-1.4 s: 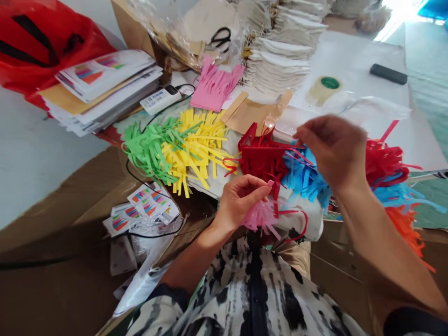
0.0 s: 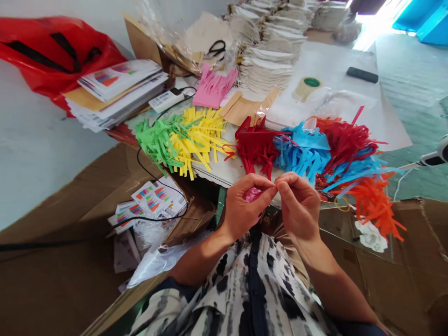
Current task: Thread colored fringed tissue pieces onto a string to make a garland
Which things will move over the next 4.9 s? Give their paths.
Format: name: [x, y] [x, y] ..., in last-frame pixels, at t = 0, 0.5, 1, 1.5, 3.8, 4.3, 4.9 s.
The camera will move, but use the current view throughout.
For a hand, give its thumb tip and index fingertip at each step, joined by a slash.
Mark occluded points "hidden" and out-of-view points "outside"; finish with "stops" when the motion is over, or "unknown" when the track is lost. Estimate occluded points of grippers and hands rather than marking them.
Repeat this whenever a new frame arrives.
pink tissue tassel: [253, 195] [254, 197] [258, 198] [260, 207] [341, 135] stops
bunch of pink fringed tissue sheets: hidden hidden hidden hidden [212, 83] [212, 63] [213, 43]
left hand: [279, 189]/[275, 190] [280, 194]/[278, 190] [282, 196]/[271, 188] [288, 199]/[285, 198] [203, 99]/[205, 101] [201, 44]/[202, 44] outside
right hand: [279, 184]/[278, 186] [282, 187]/[283, 186] [283, 185]/[284, 187] [283, 191]/[285, 193] unknown

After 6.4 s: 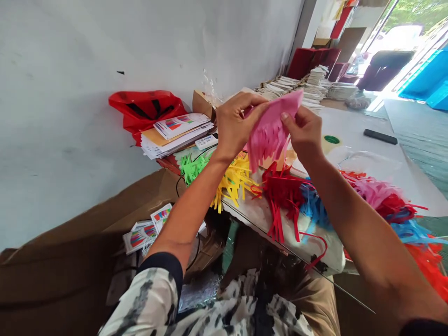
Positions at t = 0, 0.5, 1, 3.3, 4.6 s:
bunch of pink fringed tissue sheets: [272, 129] [261, 158] [254, 167] [254, 174] [254, 174]
pink fringed tissue piece: hidden hidden hidden [350, 229] [362, 334]
left hand: [270, 100]/[269, 104] [255, 144]/[257, 146] [247, 156]/[249, 156] [253, 144]/[246, 149] [378, 330]/[346, 299]

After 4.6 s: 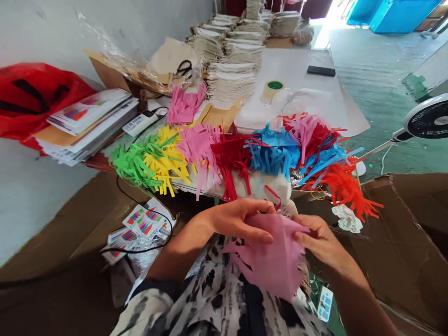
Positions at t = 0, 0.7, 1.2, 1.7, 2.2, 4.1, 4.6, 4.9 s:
pink fringed tissue piece: [272, 252] [275, 195] [270, 194] [271, 194] [271, 193] [278, 195] stops
left hand: [279, 245]/[267, 230] [268, 216]/[277, 200] [262, 206]/[266, 203] [256, 187]/[252, 188] [259, 184]/[258, 180] [267, 202]/[275, 193] stops

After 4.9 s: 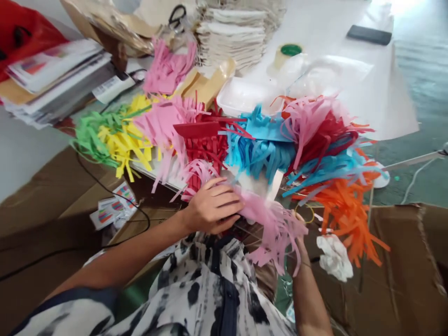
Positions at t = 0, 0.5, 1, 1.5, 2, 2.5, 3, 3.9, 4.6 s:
pink fringed tissue piece: [251, 205] [250, 211] [252, 209] [245, 207] [237, 204] [239, 203] [239, 202] [245, 206] [236, 211]
left hand: [236, 215]/[245, 207] [237, 217]/[243, 210] [233, 228]/[245, 215] [226, 225]/[236, 214] [224, 202]/[228, 190] [229, 192]/[225, 189] [229, 190]/[228, 189] [225, 223]/[232, 215] [220, 218]/[224, 218]

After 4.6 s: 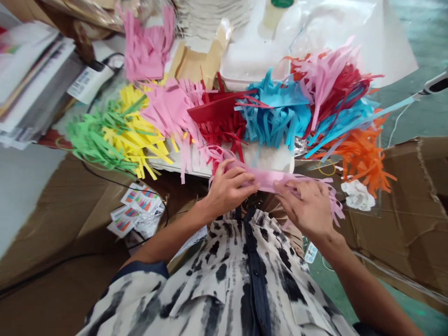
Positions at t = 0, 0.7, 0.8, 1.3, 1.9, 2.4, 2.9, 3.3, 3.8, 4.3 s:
pink fringed tissue piece: [267, 179] [266, 175] [266, 175] [276, 175] [266, 175] [272, 174] [271, 173] [270, 173] [272, 173] [275, 173]
left hand: [255, 188]/[258, 187] [253, 171]/[246, 174] [253, 170]/[245, 174] [261, 178]/[274, 180] [236, 173]/[242, 178] [265, 176]/[266, 174] [261, 171]/[255, 172] [256, 167]/[251, 171] [251, 172]/[257, 175] [266, 172]/[264, 174]
right hand: [280, 194]/[276, 184] [286, 176]/[291, 180] [286, 176]/[291, 180] [291, 175]/[292, 172] [295, 188]/[291, 179] [273, 181]/[275, 178] [287, 173]/[291, 176] [288, 172]/[293, 175] [296, 185]/[287, 177] [291, 180]/[286, 176]

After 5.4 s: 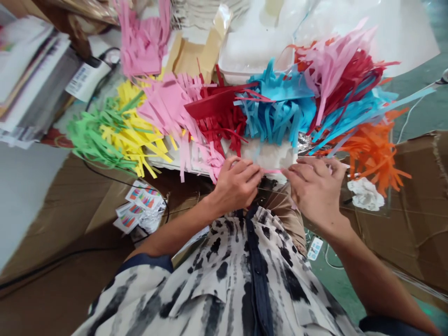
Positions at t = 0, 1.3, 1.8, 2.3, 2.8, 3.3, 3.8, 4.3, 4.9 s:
pink fringed tissue piece: [272, 171] [250, 204] [240, 197] [224, 170] [212, 157] [212, 169] [240, 171] [247, 177] [252, 176]
left hand: [258, 182]/[266, 174] [273, 177]/[272, 177] [265, 158]/[262, 158] [233, 136]/[231, 138] [217, 126]/[222, 131] [220, 134]/[224, 139] [267, 157]/[264, 160] [278, 170]/[275, 173] [289, 171]/[283, 170]
right hand: [291, 176]/[279, 174] [273, 163]/[273, 171] [260, 143]/[259, 152] [253, 33]/[251, 47] [239, 70]/[240, 68] [246, 37]/[243, 37] [273, 151]/[273, 146] [285, 166]/[283, 163] [284, 170]/[284, 164]

